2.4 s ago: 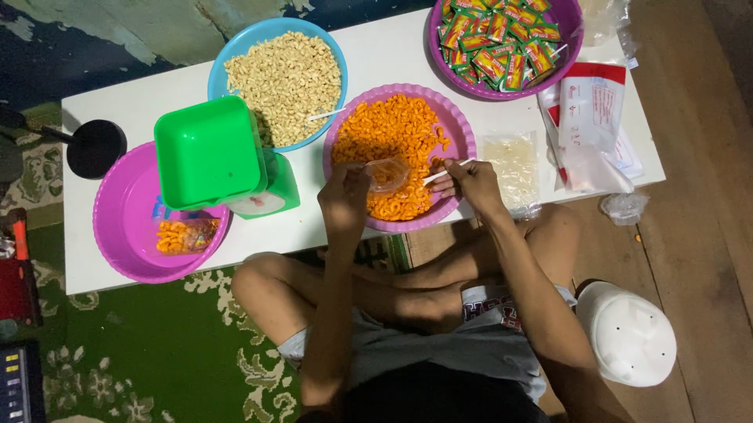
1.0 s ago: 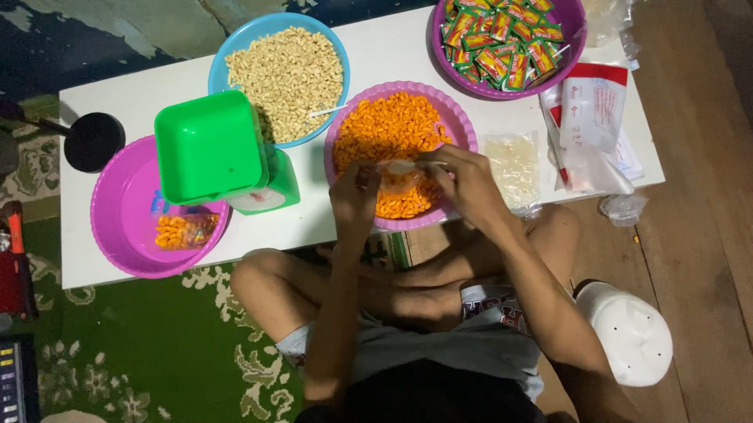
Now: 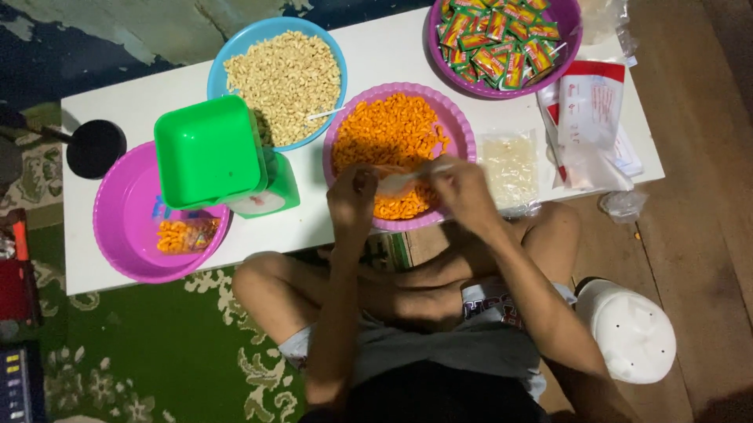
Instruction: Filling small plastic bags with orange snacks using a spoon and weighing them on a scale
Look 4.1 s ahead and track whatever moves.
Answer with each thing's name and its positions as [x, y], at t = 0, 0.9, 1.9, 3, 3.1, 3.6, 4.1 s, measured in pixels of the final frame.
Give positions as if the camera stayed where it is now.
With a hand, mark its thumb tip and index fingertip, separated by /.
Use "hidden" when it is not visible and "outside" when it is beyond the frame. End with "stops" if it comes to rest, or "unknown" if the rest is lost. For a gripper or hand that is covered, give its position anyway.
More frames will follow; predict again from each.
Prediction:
white plastic spoon: [415, 176] [435, 161] [450, 146] [424, 165] [420, 176] stops
left hand: [372, 169]/[372, 176] [353, 176]/[355, 179] [377, 169]/[379, 167] [375, 170]/[379, 169] [379, 171]/[382, 170] [381, 169]/[378, 174] [375, 171]/[375, 170]
right hand: [429, 178]/[426, 185] [430, 148]/[431, 170] [465, 123]/[460, 140] [431, 166]/[422, 166] [424, 179]/[420, 179] [421, 170]/[418, 173] [422, 174]/[411, 178]

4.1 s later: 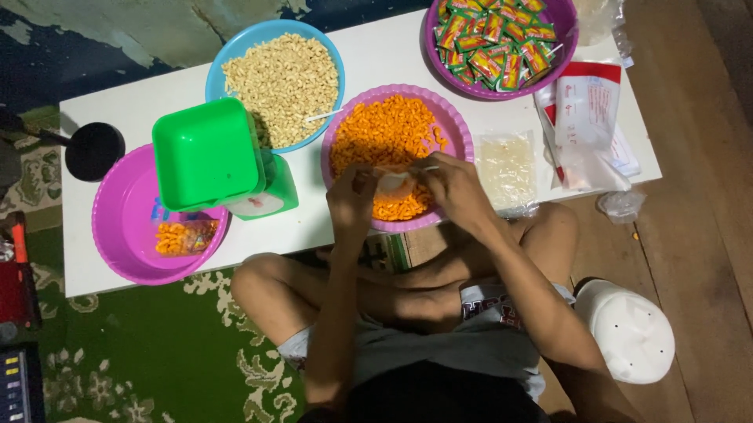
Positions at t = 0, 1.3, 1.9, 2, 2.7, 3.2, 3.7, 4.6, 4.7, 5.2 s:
white plastic spoon: [412, 175] [468, 145] [464, 154] [464, 156] [435, 183] [436, 178] [449, 167] [455, 162] [454, 158] [415, 169]
small clear plastic bag: [394, 186] [391, 183] [393, 180] [394, 180] [390, 181] [380, 176] [380, 177] [383, 178] [386, 178] [395, 183]
left hand: [373, 171]/[373, 171] [370, 170]/[373, 181] [373, 169]/[375, 178] [375, 169]/[374, 175] [369, 173]/[372, 176] [353, 171]/[357, 167] [353, 170]/[357, 168] [361, 170]/[362, 172] [364, 170]/[367, 174] [374, 171]/[374, 176]
right hand: [420, 175]/[409, 178] [487, 125]/[479, 145] [463, 144]/[466, 148] [461, 147]/[463, 153] [424, 169]/[434, 194] [447, 161]/[447, 179] [445, 152]/[452, 175] [480, 145]/[470, 158] [481, 138]/[467, 151] [427, 170]/[416, 170]

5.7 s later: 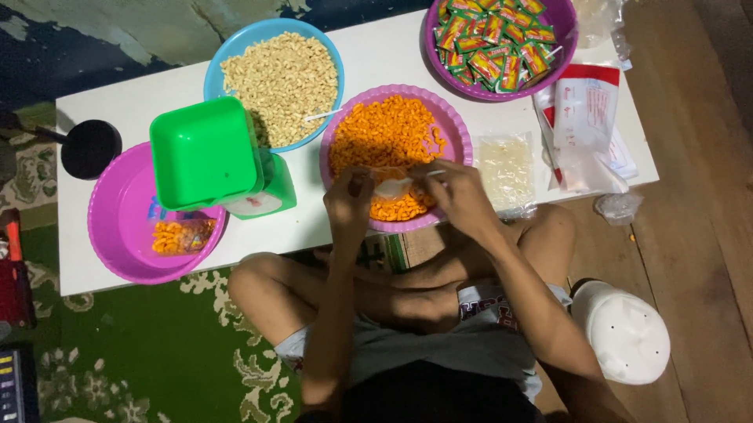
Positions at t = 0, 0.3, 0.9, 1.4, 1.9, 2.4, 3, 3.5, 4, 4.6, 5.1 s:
white plastic spoon: [409, 181] [407, 181] [431, 160] [446, 175] [431, 180] [461, 158] [402, 170] [413, 169] [414, 179] [412, 171] [425, 163]
small clear plastic bag: [391, 189] [389, 189] [384, 184] [382, 176] [379, 176] [387, 176] [393, 186] [395, 189] [396, 192] [394, 186] [395, 183]
left hand: [369, 172]/[370, 176] [368, 173]/[368, 178] [364, 176]/[365, 176] [360, 175]/[362, 177] [353, 172]/[356, 173] [366, 173]/[367, 170] [376, 166]/[371, 176] [372, 174]/[368, 186] [375, 175]/[375, 181] [373, 170]/[371, 187] [369, 173]/[373, 176]
right hand: [422, 180]/[415, 186] [417, 178]/[409, 181] [443, 154]/[439, 168] [435, 159]/[451, 185] [439, 162]/[432, 177] [488, 139]/[473, 152] [414, 177]/[406, 181] [428, 164]/[421, 174] [424, 172]/[422, 185] [423, 166]/[420, 180] [440, 154]/[433, 170]

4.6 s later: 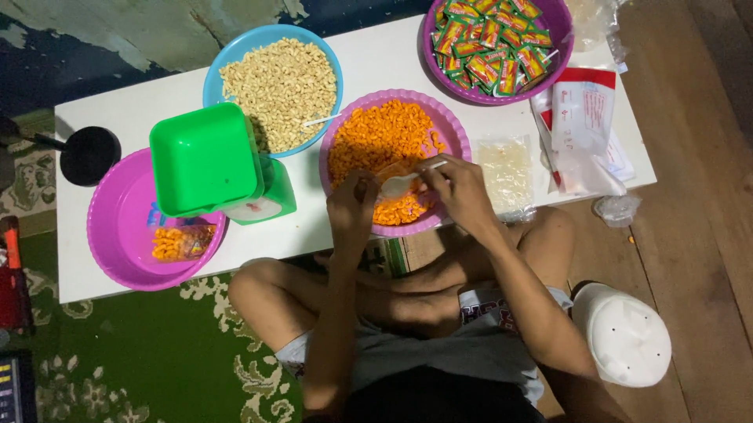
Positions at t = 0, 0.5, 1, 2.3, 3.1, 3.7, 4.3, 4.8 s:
white plastic spoon: [413, 176] [425, 168] [443, 176] [423, 166] [423, 174] [423, 172] [427, 172] [421, 174]
left hand: [374, 176]/[372, 193] [370, 179]/[374, 181] [360, 179]/[366, 179] [383, 174]/[381, 176] [379, 179]/[380, 183] stops
right hand: [424, 171]/[420, 185] [441, 159]/[433, 175] [444, 160]/[453, 182] [421, 154]/[427, 176] [439, 169]/[428, 172] [437, 168]/[437, 182] [438, 164]/[434, 174] [433, 172]/[422, 176]

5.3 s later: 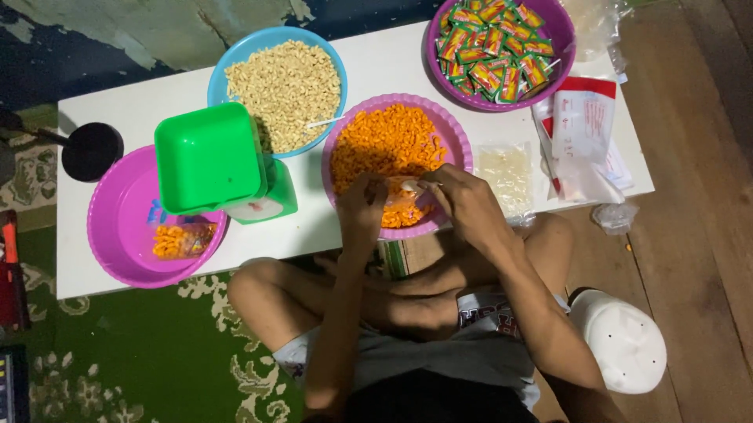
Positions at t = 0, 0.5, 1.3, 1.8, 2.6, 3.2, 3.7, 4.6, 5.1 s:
white plastic spoon: [421, 184] [423, 186] [408, 187] [445, 178] [432, 163] [465, 158] [456, 170] [431, 178] [437, 184]
right hand: [434, 187]/[428, 187] [432, 183]/[424, 182] [422, 194]/[415, 193] [462, 171]/[455, 177] [432, 150]/[434, 173] [489, 145]/[476, 154] [454, 155]/[458, 173] [443, 174]/[441, 186] [450, 180]/[450, 199]

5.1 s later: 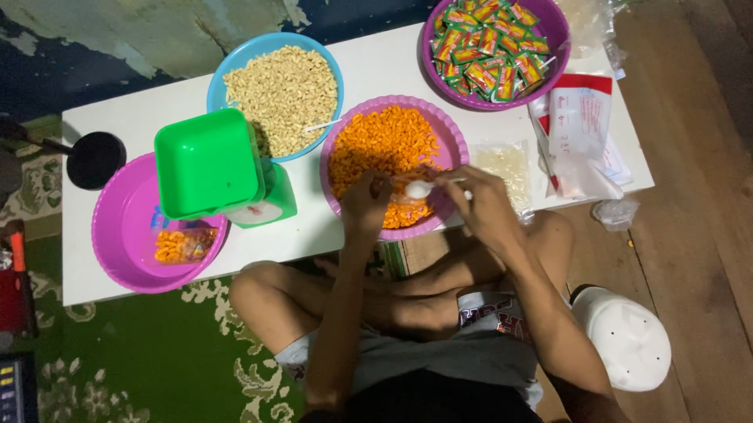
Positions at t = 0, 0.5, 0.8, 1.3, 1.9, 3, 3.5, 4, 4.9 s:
white plastic spoon: [432, 184] [427, 183] [430, 184] [427, 183] [428, 183] [424, 174] [452, 166] [455, 161] [434, 172]
small clear plastic bag: [408, 196] [410, 198] [409, 197] [406, 199] [408, 198] [378, 179] [383, 177] [407, 187] [409, 196]
left hand: [388, 180]/[387, 182] [391, 187]/[392, 189] [387, 183]/[390, 184] [385, 182]/[386, 180] [389, 182]/[388, 182] [354, 175]/[356, 171] [359, 175]/[360, 171] [392, 181]/[391, 180] [386, 183]/[389, 181]
right hand: [444, 181]/[445, 199] [440, 183]/[429, 179] [441, 183]/[431, 180] [435, 175]/[435, 195] [438, 176]/[435, 184] [419, 163]/[418, 182] [469, 151]/[464, 167] [475, 139]/[466, 152] [445, 167]/[436, 171]

